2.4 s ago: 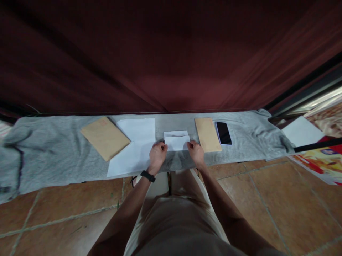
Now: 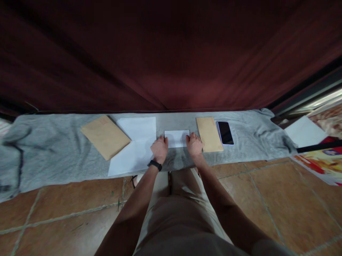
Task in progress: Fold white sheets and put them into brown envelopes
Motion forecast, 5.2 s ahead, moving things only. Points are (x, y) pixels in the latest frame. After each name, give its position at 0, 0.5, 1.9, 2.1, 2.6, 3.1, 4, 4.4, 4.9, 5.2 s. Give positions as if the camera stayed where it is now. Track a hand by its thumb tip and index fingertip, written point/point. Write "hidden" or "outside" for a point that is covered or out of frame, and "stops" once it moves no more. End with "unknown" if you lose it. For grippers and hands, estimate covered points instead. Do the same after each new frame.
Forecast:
left hand: (166, 139)/(162, 141) (166, 139)/(162, 140) (167, 139)/(164, 140) (167, 139)/(164, 139) (171, 144)/(174, 139) (171, 145)/(175, 138) (170, 144)/(172, 136) (172, 144)/(174, 136) (173, 143)/(172, 135) (179, 152)/(177, 142)
right hand: (188, 137)/(191, 137) (189, 137)/(191, 136) (178, 142)/(178, 135) (178, 142)/(179, 135) (178, 142)/(178, 135) (180, 143)/(182, 135) (173, 140)/(172, 134) (175, 142)/(175, 134) (181, 143)/(183, 134) (181, 143)/(184, 134)

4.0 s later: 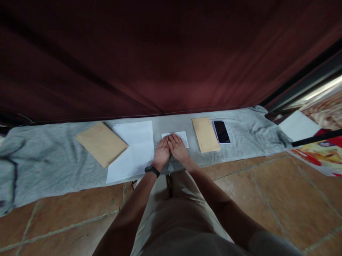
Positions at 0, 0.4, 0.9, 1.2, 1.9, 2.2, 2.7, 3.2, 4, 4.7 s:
left hand: (168, 147)/(170, 139) (170, 146)/(171, 139) (170, 146)/(169, 137) (177, 154)/(175, 144) (173, 158)/(166, 148) (174, 148)/(170, 139) (166, 144)/(163, 137) (165, 143)/(166, 141) (169, 143)/(167, 144) unknown
right hand: (170, 142)/(169, 137) (172, 144)/(172, 137) (178, 145)/(180, 136) (178, 145)/(181, 136) (178, 145)/(181, 136) (178, 145)/(181, 136) (178, 145)/(181, 136) (178, 145)/(181, 136) (174, 152)/(172, 139) (185, 148)/(181, 152)

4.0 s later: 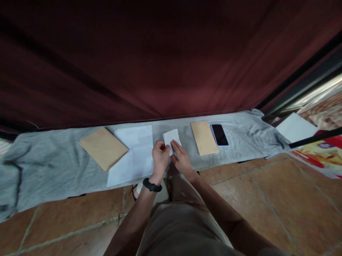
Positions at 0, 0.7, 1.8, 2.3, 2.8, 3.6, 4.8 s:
folded white sheet: (172, 141) (175, 146) stops
right hand: (173, 155)/(171, 142) (183, 151)/(180, 155) (179, 156)/(177, 148) (184, 156)/(187, 147) (171, 154)/(170, 147) (180, 151)/(179, 142) (183, 161)/(183, 152)

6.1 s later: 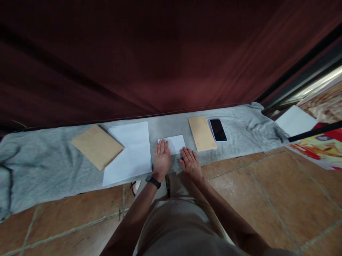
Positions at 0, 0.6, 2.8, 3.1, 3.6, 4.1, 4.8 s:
folded white sheet: (172, 146) (172, 145) (177, 155) (171, 147) (176, 148) stops
left hand: (170, 152)/(169, 143) (177, 163)/(175, 153) (163, 155)/(163, 154) (160, 151)/(157, 147) (164, 150)/(164, 143) (177, 158)/(172, 148) (173, 165)/(164, 153)
right hand: (181, 161)/(181, 151) (177, 158)/(175, 150) (177, 144)/(171, 148) (191, 144)/(183, 144) (173, 156)/(171, 148) (176, 155)/(175, 146) (181, 156)/(183, 145)

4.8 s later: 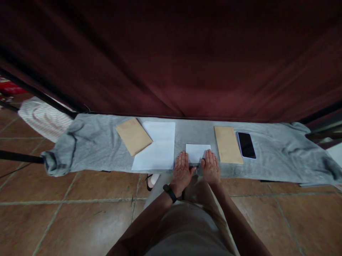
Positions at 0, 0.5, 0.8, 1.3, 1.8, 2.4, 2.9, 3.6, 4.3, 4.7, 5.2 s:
brown envelope: (134, 136) (134, 136) (134, 136) (134, 136) (134, 136) (132, 134) (131, 134) (152, 152) (159, 161) (159, 166) (160, 169)
left hand: (194, 168)/(187, 154) (195, 171)/(193, 158) (197, 165)/(194, 153) (199, 159)/(192, 148) (177, 152)/(169, 141) (135, 147)/(126, 147) (131, 147)/(125, 148) (163, 163)/(158, 168) (174, 172)/(171, 171) (177, 176)/(177, 176) (176, 181)/(176, 160)
right hand: (203, 161)/(207, 151) (194, 158)/(194, 149) (197, 160)/(194, 150) (199, 160)/(197, 150) (205, 160)/(205, 150) (204, 161)/(205, 151) (204, 160)/(205, 151) (192, 162)/(192, 154) (179, 168)/(176, 166) (179, 167)/(176, 166) (183, 171)/(180, 169)

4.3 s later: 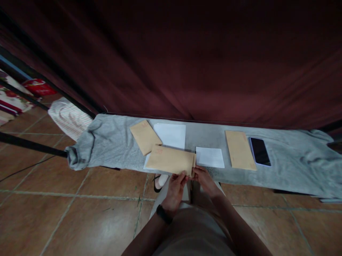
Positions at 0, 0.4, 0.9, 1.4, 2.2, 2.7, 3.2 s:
brown envelope: (171, 161) (171, 166) (172, 169) (173, 173) (185, 183) (191, 193) (202, 202)
left hand: (186, 173)/(182, 172) (189, 177)/(188, 177) (187, 183)/(188, 161) (183, 183)/(188, 161) (192, 194)/(207, 177) (198, 205)/(213, 191) (197, 202)/(215, 193)
right hand: (191, 169)/(187, 167) (190, 169)/(187, 167) (194, 173)/(191, 171) (196, 173)/(193, 173) (201, 187)/(199, 180) unknown

